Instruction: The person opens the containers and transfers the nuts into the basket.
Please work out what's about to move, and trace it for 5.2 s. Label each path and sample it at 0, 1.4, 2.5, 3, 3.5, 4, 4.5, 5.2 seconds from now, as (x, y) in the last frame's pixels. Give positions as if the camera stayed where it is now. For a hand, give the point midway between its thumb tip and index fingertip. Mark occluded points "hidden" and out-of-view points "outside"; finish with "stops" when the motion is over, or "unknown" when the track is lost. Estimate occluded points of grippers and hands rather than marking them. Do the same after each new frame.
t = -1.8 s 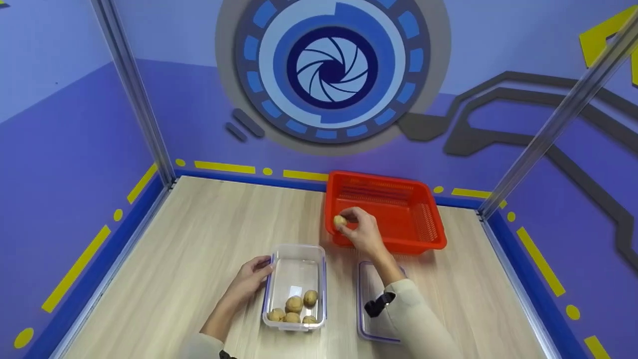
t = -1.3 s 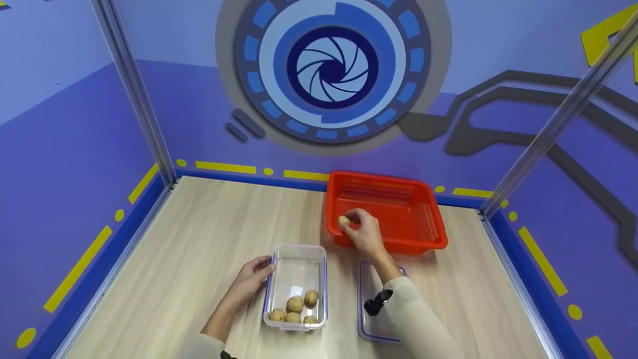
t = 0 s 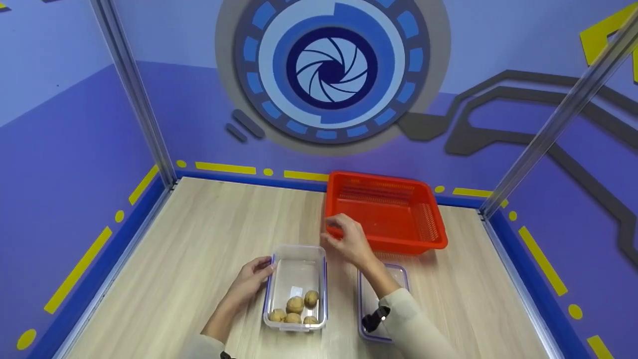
walnut: (295, 305) (295, 304) (293, 303) (297, 280) (325, 228) (341, 215) (340, 219) hidden
right hand: (327, 233) (292, 306) (291, 306) (295, 282) (326, 228) (342, 214) (341, 218) (340, 221)

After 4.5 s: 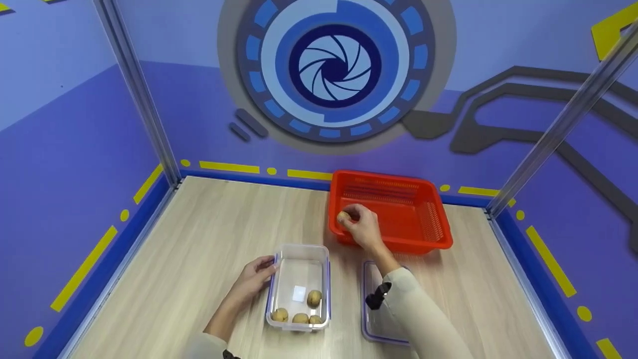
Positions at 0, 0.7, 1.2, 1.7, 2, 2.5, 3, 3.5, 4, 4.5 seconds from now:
walnut: (314, 298) (314, 298) (314, 298) (314, 298) (314, 298) (314, 298) (313, 297) (311, 295) (310, 286) (313, 253)
right hand: (344, 218) (343, 220) (339, 221) (316, 247) (307, 267) (308, 288) (315, 295) (318, 296) (308, 290) (314, 255)

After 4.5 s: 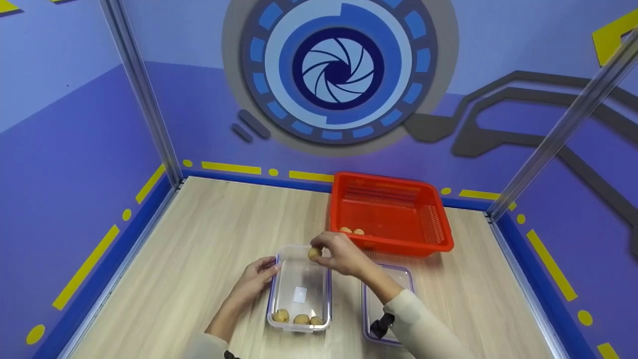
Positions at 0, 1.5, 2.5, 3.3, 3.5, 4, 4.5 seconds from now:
walnut: (314, 254) (349, 220) (347, 224) stops
right hand: (315, 256) (351, 221) (349, 225) (340, 228) (324, 244) (296, 287) (284, 309)

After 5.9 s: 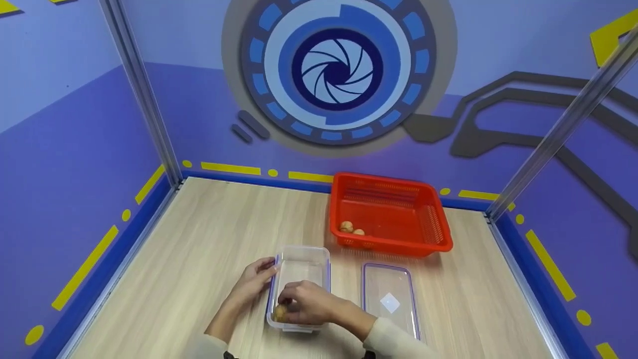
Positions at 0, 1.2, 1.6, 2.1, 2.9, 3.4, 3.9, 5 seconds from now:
walnut: (280, 312) (342, 225) (356, 219) (355, 224) (362, 231) stops
right hand: (285, 313) (346, 229) (359, 223) (359, 227) (354, 227) (311, 261) (299, 291) (302, 320)

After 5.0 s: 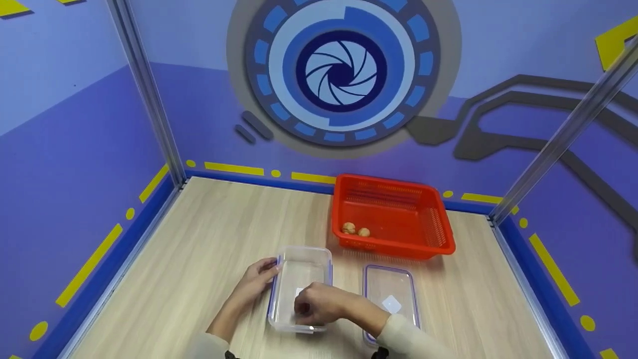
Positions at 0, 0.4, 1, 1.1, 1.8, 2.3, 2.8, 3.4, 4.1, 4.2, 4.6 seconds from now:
walnut: (302, 315) (302, 304) (310, 265) (314, 256) (346, 222) (360, 218) (359, 222) (353, 221) stops
right hand: (303, 321) (301, 312) (311, 267) (315, 259) (351, 225) (363, 220) (362, 223) (362, 223) (323, 257) (319, 265) (311, 301)

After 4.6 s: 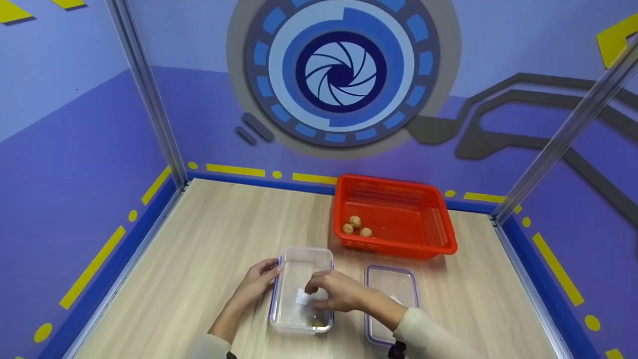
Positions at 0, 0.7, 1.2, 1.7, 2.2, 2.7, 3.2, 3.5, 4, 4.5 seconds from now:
walnut: (319, 323) (316, 317) (315, 314) (309, 304) (324, 260) (348, 230) (360, 221) (361, 223) (362, 226) (358, 230)
right hand: (313, 302) (317, 322) (319, 321) (310, 305) (325, 261) (352, 230) (364, 221) stops

